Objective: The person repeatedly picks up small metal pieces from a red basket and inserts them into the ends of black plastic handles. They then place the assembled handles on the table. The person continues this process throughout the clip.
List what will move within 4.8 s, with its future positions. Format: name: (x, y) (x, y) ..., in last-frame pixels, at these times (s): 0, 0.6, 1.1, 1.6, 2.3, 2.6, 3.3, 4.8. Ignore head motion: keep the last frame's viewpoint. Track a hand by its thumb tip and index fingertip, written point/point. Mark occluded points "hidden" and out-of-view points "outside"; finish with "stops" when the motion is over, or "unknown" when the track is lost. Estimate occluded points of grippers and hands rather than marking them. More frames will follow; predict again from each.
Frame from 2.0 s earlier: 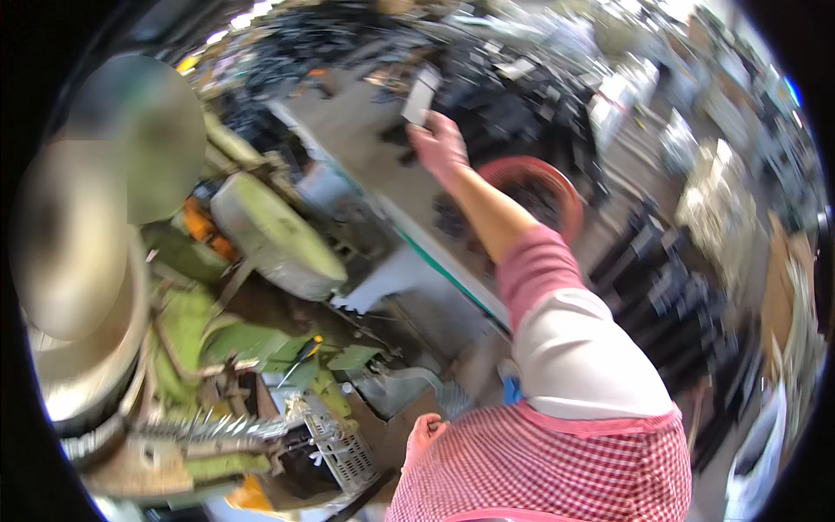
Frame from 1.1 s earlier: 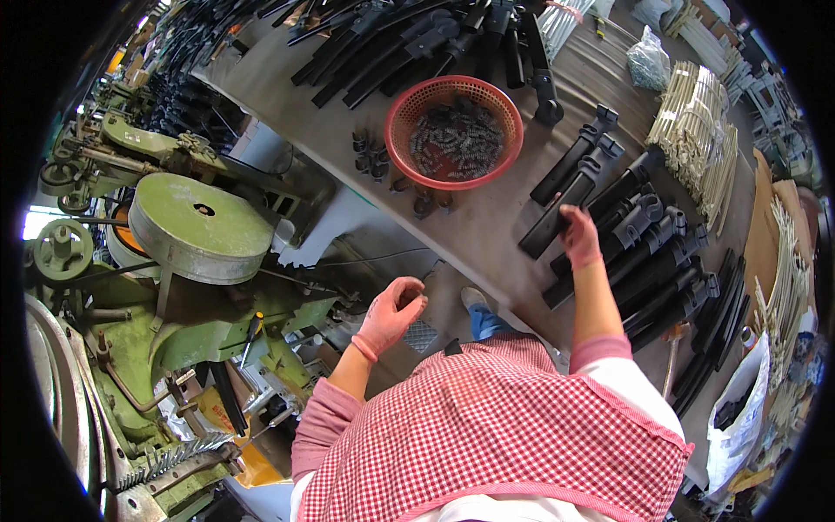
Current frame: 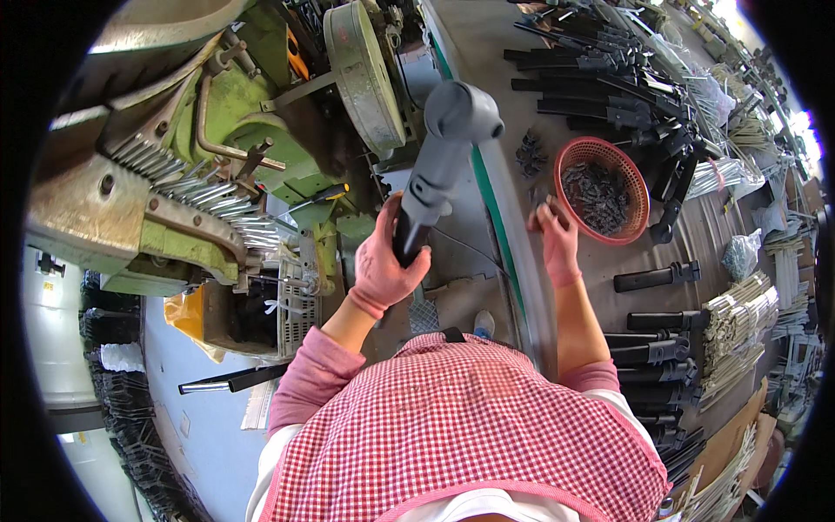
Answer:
black handle with grey joint: (424, 206) (355, 275) (330, 292) (289, 304) (277, 305) (274, 299) (291, 299) (499, 202)
small grey clip lever: (539, 200) (440, 171) (344, 276) (289, 270) (277, 272) (279, 265) (297, 266) hidden
left hand: (424, 254)/(397, 197) (356, 308)/(326, 261) (346, 324)/(306, 284) (310, 325)/(267, 294) (292, 324)/(253, 292) (290, 319)/(269, 288) (301, 319)/(276, 292) (459, 282)/(452, 264)
right hand: (546, 211)/(543, 197) (447, 197)/(444, 181) (364, 276)/(362, 271) (307, 265)/(310, 264) (277, 270)/(284, 264) (273, 270)/(278, 264) (307, 265)/(313, 268) (483, 219)/(476, 217)

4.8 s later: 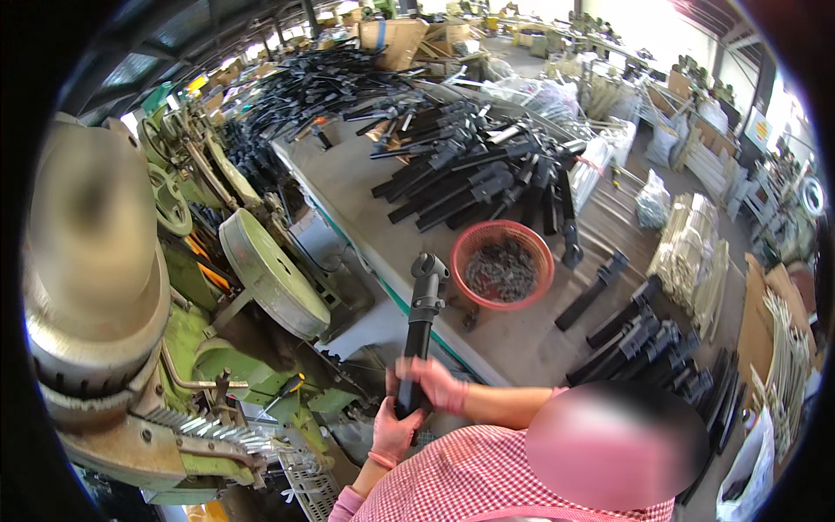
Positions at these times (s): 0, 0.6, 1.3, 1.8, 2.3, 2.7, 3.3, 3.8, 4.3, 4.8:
black handle with grey joint: (591, 291) (591, 291) (535, 284) (383, 374) (347, 366) (344, 415) (297, 485) (292, 482) stops
small grey clip lever: hidden hidden hidden hidden (464, 345) (354, 391) (287, 459) (281, 453) (290, 453) (292, 451)
left hand: (423, 412)/(411, 401) (398, 441)/(395, 435) (438, 336)/(433, 323) (350, 341)/(366, 350) (371, 376)/(335, 361) (362, 422)/(325, 405) (317, 482)/(284, 480) (310, 481)/(288, 481) (315, 481)/(296, 480) (315, 478)/(296, 477)
right hand: (414, 356)/(409, 356) (527, 239)/(537, 224) (522, 351)/(517, 334) (447, 348)/(456, 342) (458, 350)/(459, 343) (373, 391)/(368, 386) (295, 449)/(299, 446) (289, 450)/(290, 448) (297, 446)/(302, 446) (301, 443)/(305, 444)

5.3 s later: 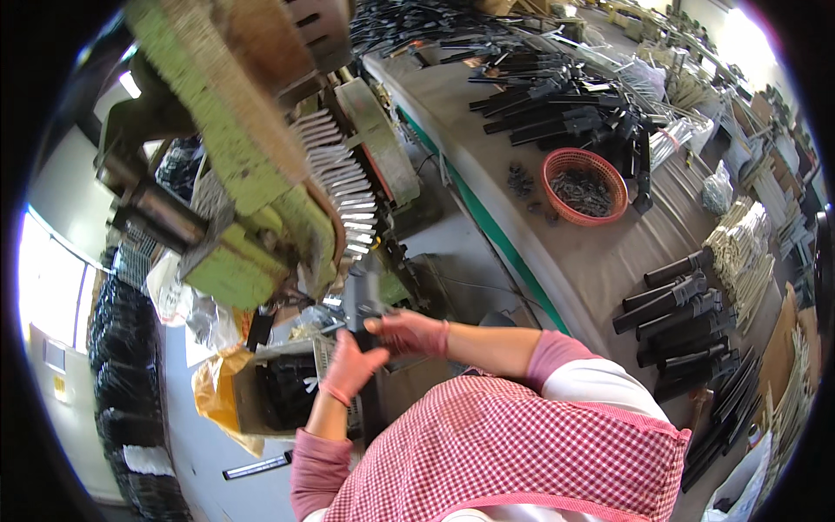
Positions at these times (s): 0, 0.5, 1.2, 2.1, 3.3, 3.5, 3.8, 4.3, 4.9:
black handle with grey joint: (364, 333) (503, 76) hidden hidden hidden hidden hidden hidden hidden
black handle with grey joint: (660, 294) (660, 294) (651, 296) (454, 243) (393, 330) (365, 339) (349, 336) stops
small grey clip lever: hidden hidden hidden (541, 229) (389, 300) (355, 305) (340, 303) (343, 305) (347, 305)
left hand: (388, 351)/(362, 334) (467, 335)/(466, 324) (502, 283)/(504, 273) (474, 263)/(473, 266) (411, 335)/(375, 321) (381, 337)/(341, 329) (361, 336)/(323, 333) (363, 339)/(344, 340) (366, 336)/(346, 338)
right hand: (377, 321)/(367, 328) (531, 99)/(528, 99) (661, 273)/(677, 292) (530, 229)/(536, 223) (404, 296)/(407, 293) (375, 294)/(377, 294) (349, 300)/(344, 296) (348, 305)/(359, 309) (357, 295)/(367, 301)

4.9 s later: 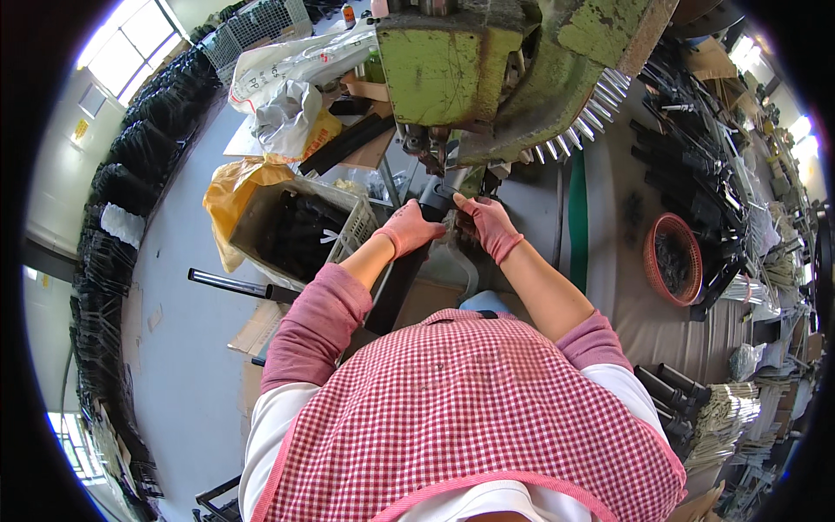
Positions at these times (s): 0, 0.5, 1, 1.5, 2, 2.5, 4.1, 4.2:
black handle with grey joint: (427, 218) (414, 209) (625, 219) (682, 237) (631, 236) (704, 131) hidden hidden
black handle with grey joint: (684, 382) (684, 382) (684, 382) (684, 382) (684, 382) (684, 382) (697, 330) (699, 315)
left hand: (444, 230)/(418, 218) (441, 225)/(434, 216) (513, 248)/(514, 254) (624, 252)/(619, 266) (531, 254)/(531, 257) (505, 272)/(505, 277) (641, 238)/(642, 239) (655, 230)/(654, 229)
right hand: (463, 190)/(466, 201) (466, 182)/(457, 183) (691, 204)/(679, 193) (734, 228)/(720, 216) (653, 207)/(640, 207) (691, 135)/(694, 135) (657, 338)/(666, 339) (655, 330)/(665, 328)

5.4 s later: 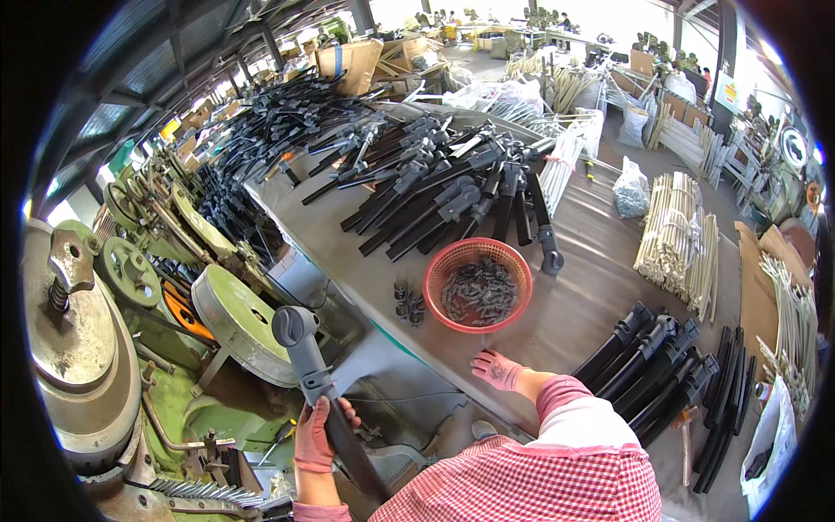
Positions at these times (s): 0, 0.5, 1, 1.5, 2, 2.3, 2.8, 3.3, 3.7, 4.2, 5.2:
black handle with grey joint: (329, 411) (386, 442) (399, 427) (409, 419) (405, 411) (414, 402) (387, 415) (371, 421) (360, 451) (336, 459) (363, 456)
small grey clip lever: hidden hidden (495, 367) (495, 367) (495, 367) (493, 365) (459, 383) (396, 413) (387, 440) (368, 437) (390, 433)
left hand: (321, 399)/(334, 393) (386, 444)/(388, 437) (399, 441)/(392, 422) (410, 435)/(401, 416) (399, 432)/(393, 410) (410, 423)/(400, 401) (395, 431)/(384, 406) (383, 421)/(368, 395) (378, 439)/(363, 414) (360, 443)/(337, 411) (374, 440)/(371, 421)
right hand: (483, 376)/(472, 369) (483, 372)/(482, 354) (523, 356)/(527, 337) (564, 354)/(569, 338) (564, 357)/(567, 344) (503, 367)/(499, 361) (479, 368)/(479, 364) (394, 406)/(390, 404) (396, 426)/(393, 424) (374, 441)/(369, 433) (392, 430)/(387, 424)

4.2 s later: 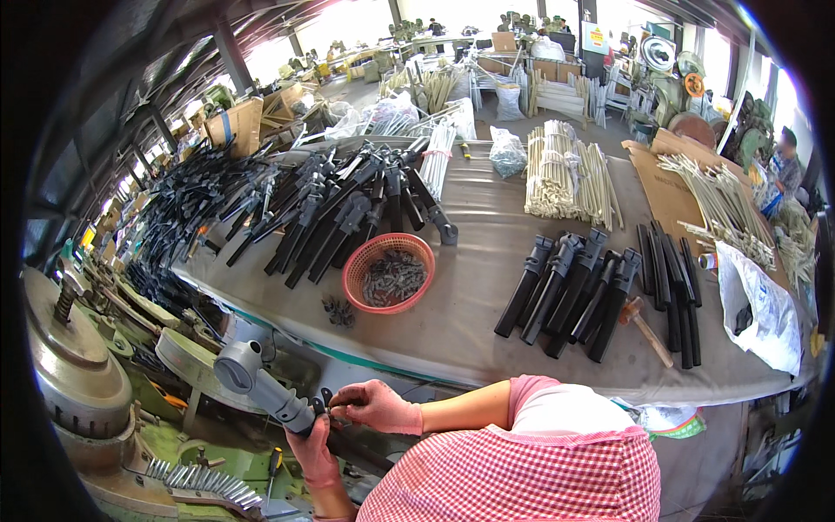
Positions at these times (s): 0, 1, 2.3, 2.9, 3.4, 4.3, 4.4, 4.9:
black handle with grey joint: (299, 419) (313, 400) (316, 446) (303, 485) (313, 473) outside stops
small grey clip lever: (324, 401) (340, 392) (304, 429) (287, 471) (280, 462) outside outside outside
left hand: (325, 419)/(298, 399) (332, 406)/(325, 393) (333, 446)/(311, 438) (318, 477)/(270, 473) (331, 466)/(288, 465) outside outside outside
right hand: (335, 411)/(330, 408) (346, 397)/(341, 395) (332, 422)/(326, 418) (307, 447)/(304, 444) (293, 439)/(297, 438) (291, 515)/(288, 517) (292, 515)/(289, 516) (303, 514)/(310, 513)

